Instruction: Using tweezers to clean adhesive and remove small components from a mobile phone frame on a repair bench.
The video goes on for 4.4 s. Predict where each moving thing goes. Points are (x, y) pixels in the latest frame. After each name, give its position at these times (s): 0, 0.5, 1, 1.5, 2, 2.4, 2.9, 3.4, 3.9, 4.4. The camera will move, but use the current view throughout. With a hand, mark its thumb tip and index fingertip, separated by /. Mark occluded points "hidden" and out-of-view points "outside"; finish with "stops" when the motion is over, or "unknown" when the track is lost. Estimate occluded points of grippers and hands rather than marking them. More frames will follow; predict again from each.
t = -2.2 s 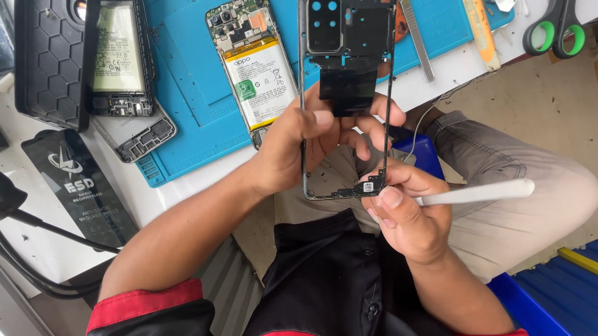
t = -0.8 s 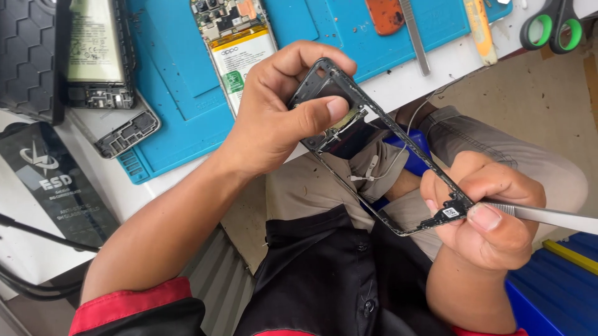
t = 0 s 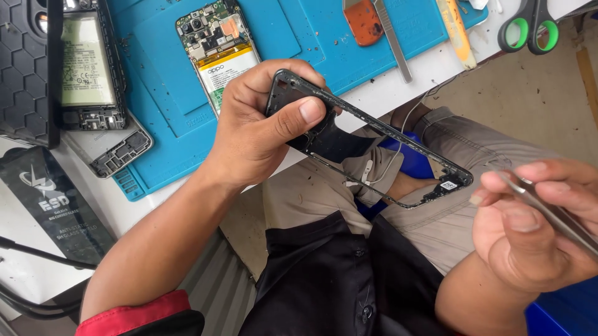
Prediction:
black phone mid-frame: (366, 140) (364, 131) (362, 131) (361, 135) (364, 134) (364, 137) (365, 135) (367, 140) (370, 143) (388, 153)
steel tweezers: (553, 215) (533, 213) (529, 210) (521, 201) (533, 206) (524, 206) (535, 211) (528, 202) (527, 201) (534, 207)
left hand: (317, 104)/(319, 86) (317, 98)/(315, 77) (319, 100)/(317, 79) (327, 109)/(325, 87) (330, 110)/(329, 90) (336, 115)/(335, 98) (331, 112)/(330, 92) (339, 122)/(340, 103) (344, 130)/(343, 110) (353, 141)/(363, 118)
right hand: (522, 205)/(548, 190) (506, 197)/(528, 192) (501, 186)/(510, 181) (482, 179)/(509, 181) (501, 184)/(515, 177) (477, 182)/(499, 184) (504, 185)/(517, 179) (481, 175)/(507, 184) (474, 175)/(507, 183) (488, 175)/(517, 183)

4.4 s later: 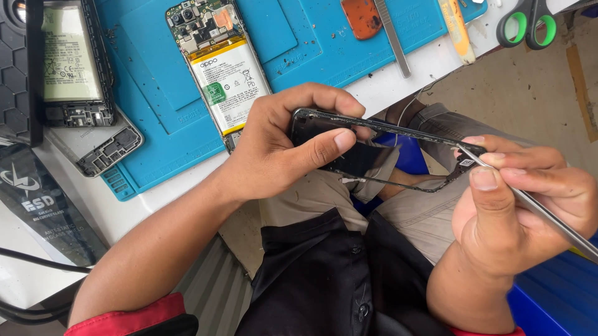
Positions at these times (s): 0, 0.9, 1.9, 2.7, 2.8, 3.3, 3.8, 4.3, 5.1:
black phone mid-frame: (385, 149) (387, 162) (385, 166) (389, 168) (387, 166) (389, 168) (384, 177) (381, 171) (378, 169)
steel tweezers: (531, 203) (530, 206) (542, 206) (515, 212) (529, 213) (529, 210) (505, 214) (510, 212) (496, 198)
left hand: (350, 138)/(359, 114) (351, 147)/(363, 139) (351, 142)/(361, 140) (362, 156)/(373, 148) (359, 152)/(370, 148) (360, 155)/(370, 150) (365, 165)/(376, 156) (357, 152)/(369, 148) (361, 153)/(366, 118)
right hand: (485, 171)/(514, 179) (473, 177)/(502, 183) (493, 176)/(519, 186) (452, 182)/(485, 191) (475, 179)/(503, 190) (470, 180)/(498, 188) (424, 191)/(452, 189) (437, 185)/(468, 188) (418, 180)/(441, 174)

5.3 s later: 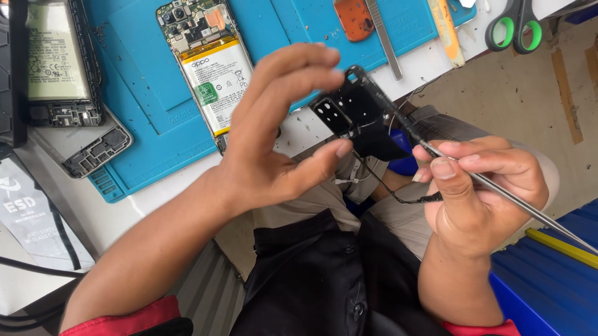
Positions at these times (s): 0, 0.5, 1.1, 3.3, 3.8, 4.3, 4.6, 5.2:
black phone mid-frame: (385, 138) (344, 110) (327, 108) hidden hidden (271, 73) (266, 72) (267, 80)
steel tweezers: (509, 197) (447, 196) (432, 190) (391, 162) (388, 169) (388, 168) (381, 171) (384, 172)
left hand: (344, 141)/(339, 81) (347, 138)/(375, 88) (346, 144)/(380, 140) unknown
right hand: (440, 156)/(461, 165) (401, 159)/(426, 160) (388, 156)/(412, 155) (360, 143)/(371, 140) (358, 151)/(371, 148) (356, 149)/(368, 148) (351, 152)/(358, 150) (349, 154)/(360, 152)

